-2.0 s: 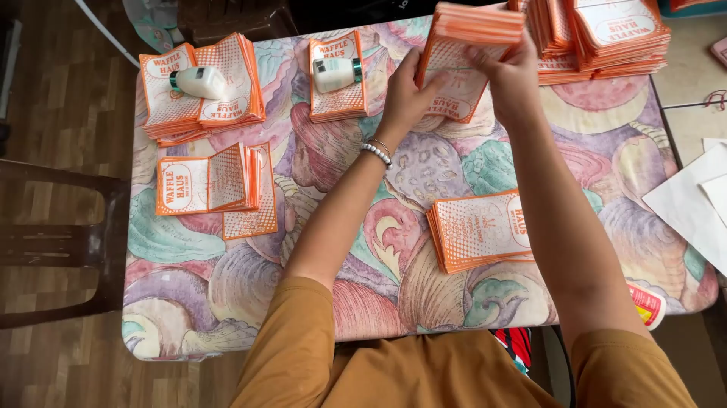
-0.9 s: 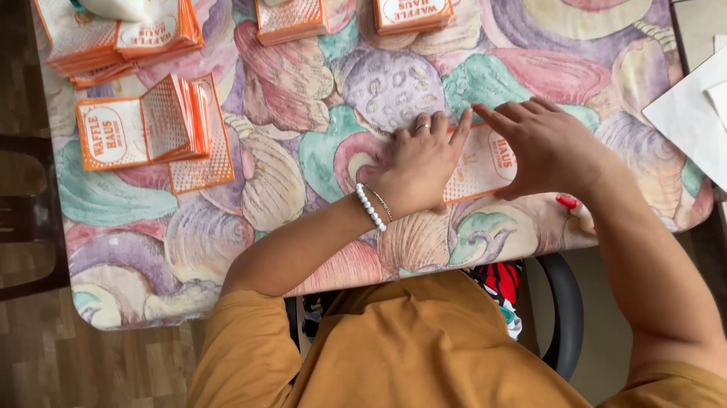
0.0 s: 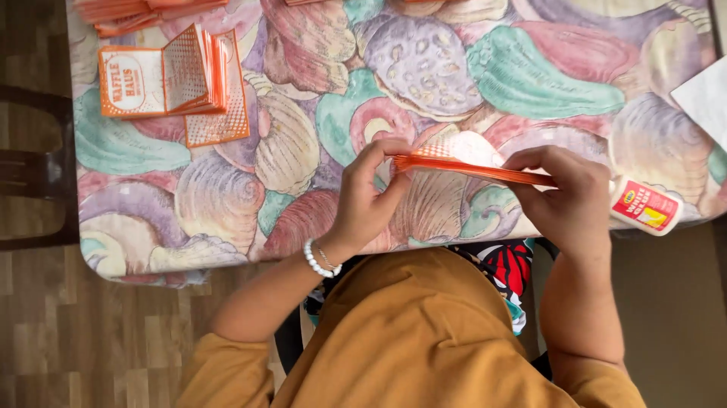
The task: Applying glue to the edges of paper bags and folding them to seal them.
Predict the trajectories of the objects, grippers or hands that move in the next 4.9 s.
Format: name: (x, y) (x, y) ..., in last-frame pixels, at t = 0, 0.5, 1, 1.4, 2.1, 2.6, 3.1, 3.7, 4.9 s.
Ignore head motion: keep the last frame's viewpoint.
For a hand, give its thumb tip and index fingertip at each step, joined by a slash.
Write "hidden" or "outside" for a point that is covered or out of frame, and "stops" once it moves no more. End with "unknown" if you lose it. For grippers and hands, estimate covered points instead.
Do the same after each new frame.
thin bunch of Waffle Haus bags: (475, 169) (464, 163) (446, 175) (405, 193) (385, 177) (381, 158) (460, 203) (451, 175) (438, 175)
white glue bottle with red tip: (642, 205) (642, 205) (642, 205) (642, 205) (627, 185) (599, 47) stops
left hand: (406, 172)/(412, 151) (412, 173)/(408, 133) (388, 180)/(393, 169) (384, 204)/(362, 155) (376, 181)/(374, 162) (366, 166)/(353, 150) (429, 242)/(408, 175) (439, 183)/(432, 172) (428, 184)/(425, 167)
right hand: (528, 181)/(514, 168) (499, 172)/(536, 111) (477, 179)/(508, 119) (431, 187)/(441, 178) (596, 200)/(606, 169) (445, 224)/(498, 133) (506, 200)/(521, 198) (495, 192)/(496, 171) (643, 153)/(678, 126)

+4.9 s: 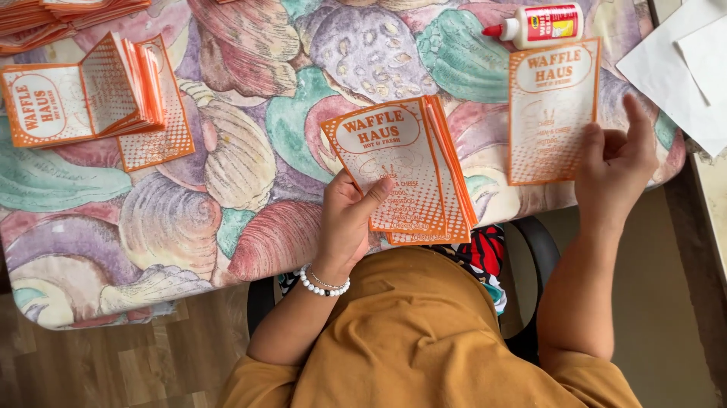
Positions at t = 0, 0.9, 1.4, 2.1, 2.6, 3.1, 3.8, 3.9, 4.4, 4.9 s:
thin bunch of Waffle Haus bags: (400, 172) (383, 172) (379, 177) (346, 176) (276, 185) (240, 197) (209, 210) (203, 212) (216, 208) (205, 192)
Waffle Haus paper bag: hidden hidden (446, 152) (446, 135) stops
Waffle Haus paper bag: hidden hidden hidden (413, 148) (373, 139) (377, 147) stops
Waffle Haus paper bag: hidden hidden hidden hidden hidden (297, 147) (288, 146) (290, 141) (302, 171) (302, 171)
left hand: (392, 182)/(387, 165) (363, 185)/(360, 176) (361, 190)/(360, 175) (339, 182)/(334, 168) (263, 195)/(259, 185) (226, 213)/(217, 206) (191, 222)/(185, 217) (183, 225)/(177, 221) (173, 219)/(160, 198) outside
right hand: (598, 127)/(627, 97) (450, 164)/(472, 134) (450, 172)/(472, 138) (420, 183)/(430, 140) (395, 151)/(408, 120) (323, 179)/(328, 131) (312, 172)/(320, 142) (314, 161)/(319, 134) (348, 154)/(355, 131) outside

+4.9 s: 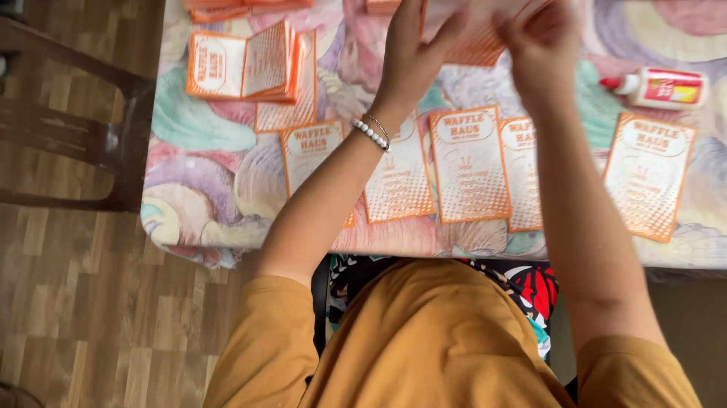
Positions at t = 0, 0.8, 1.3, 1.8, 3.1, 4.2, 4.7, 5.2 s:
thick stack of orange paper bags: (460, 23) outside stops
Waffle Haus paper bag: (646, 176) (646, 176) (646, 176) (646, 176) (646, 176) (684, 169) (667, 189) (677, 182)
medium stack of Waffle Haus bags: hidden (495, 34) (501, 75) (510, 55) (510, 45) (509, 58) stops
left hand: (466, 9)/outside (457, 41)/outside (505, 25)/outside outside (463, 89)/outside (618, 244)/(633, 223) (569, 243)/(607, 228) (569, 253)/(603, 230)
right hand: (496, 11)/outside (559, 9)/outside (538, 70)/(564, 28) (548, 50)/(558, 17) (540, 51)/(546, 28) (704, 223)/outside (659, 233)/(656, 215) (667, 231)/(666, 218)

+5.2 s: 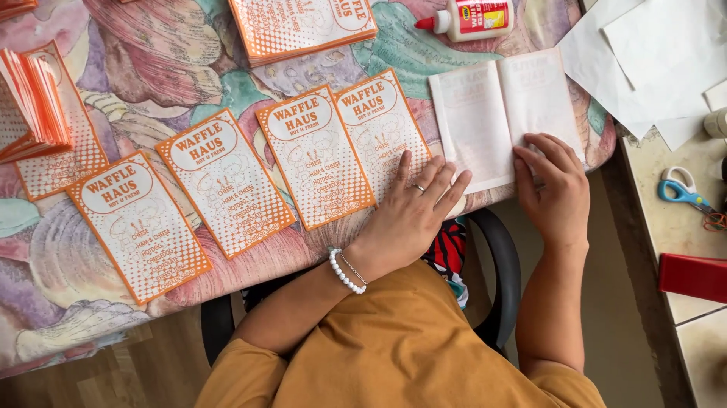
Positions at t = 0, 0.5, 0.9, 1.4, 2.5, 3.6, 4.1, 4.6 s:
white glue bottle with red tip: (475, 17) (475, 17) outside (720, 228) (549, 182) (579, 179) (551, 186) (592, 178)
Waffle Haus paper bag: (504, 119) (487, 122) stops
left hand: (442, 212)/(465, 179) (446, 218)/(456, 192) stops
right hand: (520, 159)/(517, 147) (509, 58)/(505, 3) (528, 25)/outside outside (540, 176)/(582, 173) (571, 170)/(625, 175) (539, 178)/(590, 176) (585, 170)/(640, 176)

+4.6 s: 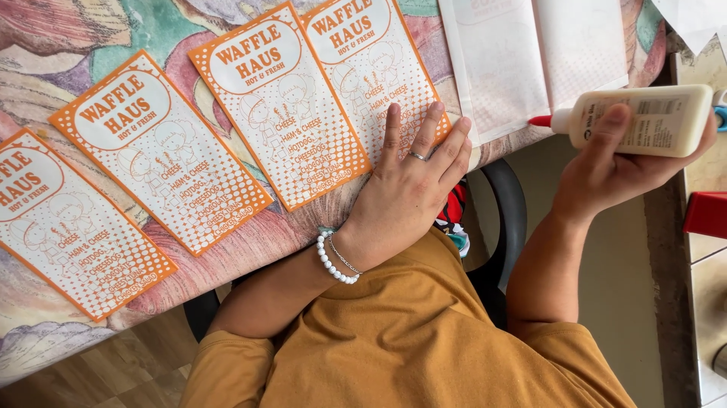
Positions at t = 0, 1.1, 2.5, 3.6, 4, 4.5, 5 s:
white glue bottle with red tip: (638, 120) (621, 129) (721, 150) (674, 140) (620, 148) (582, 137) (645, 114)
Waffle Haus paper bag: (536, 59) (536, 59) (556, 50) (549, 25) (533, 30) (518, 26) (517, 32)
left hand: (445, 178)/(467, 144) (444, 182)/(469, 143) (491, 64)/(510, 68) (491, 110)/(493, 92) (480, 127)/(491, 92) (478, 134)/(490, 90) (475, 134)/(489, 89)
right hand: (627, 108)/(705, 115) (605, 116)/(687, 122) outside (668, 133)/outside (607, 143)/(663, 134) (567, 128)/(624, 121) (636, 100)/(716, 103)

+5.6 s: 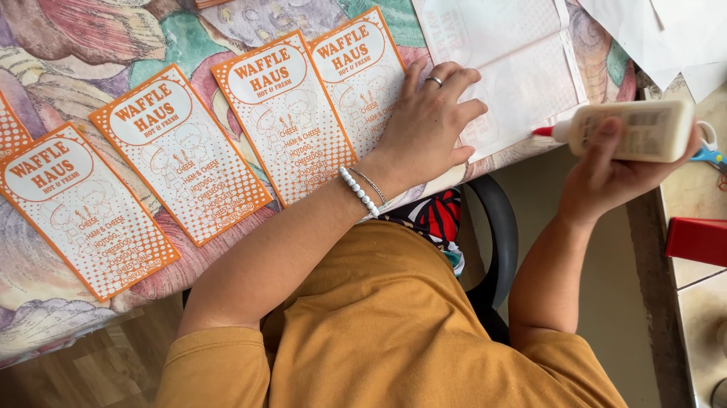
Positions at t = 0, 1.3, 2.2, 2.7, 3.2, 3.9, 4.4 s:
white glue bottle with red tip: (628, 130) (652, 118) (668, 110) (687, 108) (671, 113) (684, 123) (661, 148)
Waffle Haus paper bag: (500, 59) (503, 64) (507, 70) (507, 68) (506, 66) (516, 66) (511, 62)
left hand: (467, 152)/(479, 114) (467, 153)/(480, 114) (470, 150)/(478, 115) (466, 152)/(480, 116) (466, 151)/(482, 114) (474, 151)/(487, 107) (460, 52)/outside
right hand: (619, 120)/(692, 123) (650, 108)/(685, 114) (670, 97)/(657, 101) (684, 95)/(703, 98) (659, 105)/outside (692, 144)/(678, 162) (679, 154)/(684, 147)

